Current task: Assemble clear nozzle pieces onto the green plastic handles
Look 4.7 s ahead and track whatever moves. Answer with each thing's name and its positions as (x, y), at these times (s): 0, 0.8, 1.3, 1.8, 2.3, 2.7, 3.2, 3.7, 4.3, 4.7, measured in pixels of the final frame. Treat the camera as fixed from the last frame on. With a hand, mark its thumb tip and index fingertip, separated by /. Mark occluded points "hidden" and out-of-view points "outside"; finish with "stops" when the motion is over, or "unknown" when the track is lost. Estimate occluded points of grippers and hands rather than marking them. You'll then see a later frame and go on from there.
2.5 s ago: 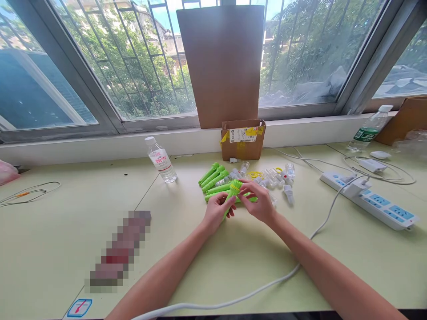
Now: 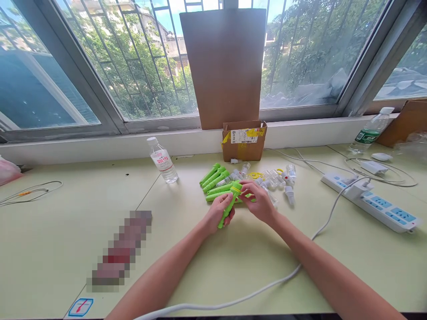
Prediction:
yellow ring: (236, 191) (236, 190) (235, 191) (236, 191) (235, 191) (235, 190) (234, 190) (234, 189) (229, 186) (229, 187)
right hand: (240, 195)/(240, 194) (241, 195)/(240, 193) (238, 195)/(241, 195) (237, 196)/(239, 194) (236, 195)/(239, 194) (236, 195)/(240, 195) (236, 197)/(240, 194) (237, 198)/(239, 193) (235, 202)/(231, 187) (236, 201)/(231, 186)

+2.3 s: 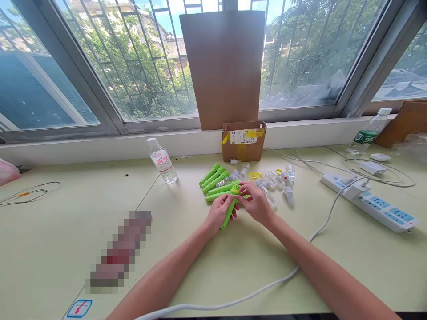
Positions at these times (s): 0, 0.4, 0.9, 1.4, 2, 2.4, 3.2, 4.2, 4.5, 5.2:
yellow ring: (235, 191) (235, 191) (234, 191) (234, 190) (229, 187) (229, 187) (228, 189) (220, 188) stops
white and clear nozzle insert: (237, 175) (237, 175) (237, 175) (237, 175) (237, 175) (237, 175) (237, 175) (237, 175) (237, 175) (236, 165)
left hand: (235, 195)/(236, 203) (233, 193)/(235, 203) (232, 194)/(235, 203) (232, 193)/(234, 201) (228, 190)/(232, 196) (229, 191)/(232, 197) (231, 192)/(231, 197) (227, 189)/(223, 196) stops
right hand: (237, 196)/(240, 195) (236, 196)/(240, 195) (236, 197)/(240, 195) (237, 198)/(239, 193) (235, 202)/(231, 188) (236, 201)/(231, 187) (236, 203)/(230, 189) (241, 178)/(237, 171) (237, 174)/(233, 171) (241, 170)/(239, 156)

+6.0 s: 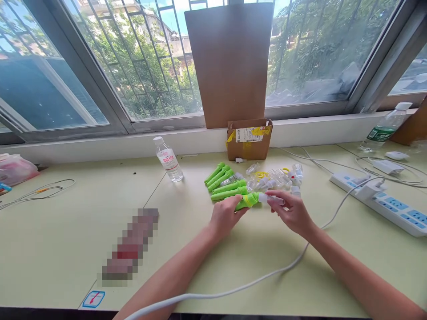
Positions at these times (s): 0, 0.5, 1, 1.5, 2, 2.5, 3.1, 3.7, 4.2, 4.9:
green plastic handle: (242, 204) (240, 207) (240, 208) (240, 208) (243, 211) (244, 212) (242, 211) (243, 210) (240, 206) (242, 207)
yellow ring: (248, 201) (248, 206) (248, 206) (248, 206) (252, 210) (254, 211) (251, 210) (252, 208) (248, 203) (249, 205)
white and clear nozzle insert: (270, 199) (267, 206) (267, 206) (266, 206) (266, 210) (266, 212) (266, 210) (267, 207) (263, 201) (265, 203)
clear plastic nozzle cover: (278, 193) (278, 193) (278, 193) (278, 193) (278, 193) (278, 193) (278, 193) (278, 193) (278, 193) (277, 202)
left hand: (247, 208)/(242, 200) (246, 212)/(243, 206) (247, 212)/(244, 205) (247, 213)/(244, 207) (251, 216)/(247, 210) (249, 216)/(246, 212) (246, 214)/(245, 210) (247, 214)/(246, 208) (245, 210)/(245, 203) (246, 211)/(245, 203)
right hand: (269, 201)/(265, 195) (266, 204)/(263, 202) (266, 206)/(263, 202) (267, 205)/(263, 202) (261, 212)/(257, 205) (261, 210)/(263, 218) (261, 210)/(262, 208) (265, 205)/(262, 198) (279, 194)/(273, 189) (271, 202)/(268, 191)

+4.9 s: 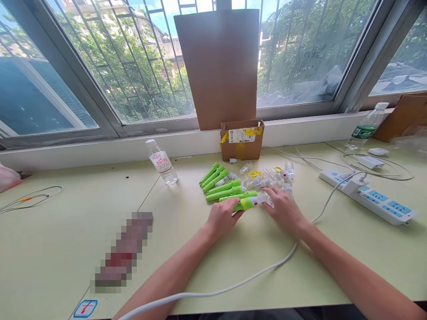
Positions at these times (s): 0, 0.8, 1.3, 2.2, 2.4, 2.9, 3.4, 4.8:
white and clear nozzle insert: (258, 201) (257, 201) (255, 201) (256, 207) (256, 207) (257, 208) (256, 207) (255, 211)
clear plastic nozzle cover: (268, 199) (267, 199) (270, 199) (260, 207) (258, 207) (260, 208) (258, 207) (258, 211)
left hand: (241, 210)/(240, 202) (238, 210)/(238, 205) (236, 210)/(238, 206) (236, 212)/(239, 209) (236, 212)/(238, 209) (236, 213)/(239, 209) (236, 213)/(239, 209) (246, 215)/(235, 218)
right hand: (265, 200)/(262, 190) (277, 191)/(271, 193) (283, 186)/(276, 187) (259, 210)/(255, 197) (259, 205)/(255, 201) (258, 206)/(255, 199) (258, 208)/(254, 199) (255, 215)/(248, 205)

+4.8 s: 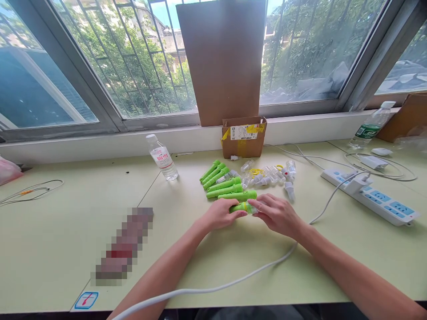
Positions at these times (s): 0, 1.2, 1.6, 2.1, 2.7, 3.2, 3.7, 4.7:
green plastic handle: (236, 209) (236, 209) (236, 211) (241, 208) (238, 213) (245, 212) (238, 209) (238, 211)
yellow ring: (245, 207) (246, 207) (246, 211) (251, 209) (248, 213) (254, 214) (249, 207) (249, 208)
white and clear nozzle insert: (256, 209) (257, 208) (256, 213) (259, 209) (261, 213) (262, 216) hidden hidden
clear plastic nozzle cover: (260, 209) (260, 208) (260, 213) (263, 209) (261, 213) (265, 217) (260, 206) (261, 206)
left hand: (247, 213)/(236, 216) (248, 215)/(232, 217) (247, 219)/(236, 217) (247, 213)/(239, 210) (237, 218)/(234, 221) (233, 206)/(236, 209) (234, 215)/(233, 220) (235, 218)/(232, 221)
right hand: (256, 213)/(249, 203) (263, 207)/(250, 203) (257, 218)/(250, 206) (259, 213)/(255, 206) (263, 205)/(254, 207) (267, 226)/(264, 225) (260, 198)/(256, 203) (260, 197)/(256, 201)

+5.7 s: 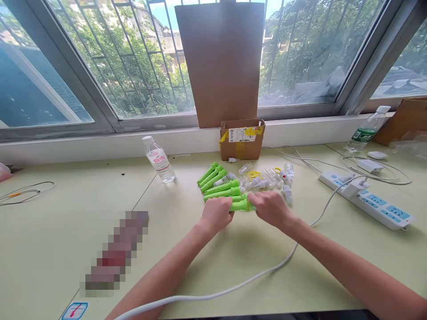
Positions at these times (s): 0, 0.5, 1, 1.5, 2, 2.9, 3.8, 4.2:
yellow ring: (246, 204) (244, 207) (245, 206) (247, 212) stops
clear plastic nozzle cover: (258, 203) (254, 204) (256, 205) (259, 212) stops
left hand: (228, 209)/(227, 211) (233, 214)/(231, 220) (229, 211)/(229, 211) stops
right hand: (262, 202)/(256, 204) (254, 194)/(252, 199) (262, 207)/(255, 205) (262, 214)/(256, 212) (261, 212)/(256, 213) (262, 213)/(256, 213) (261, 212)/(255, 212) (262, 216)/(253, 212)

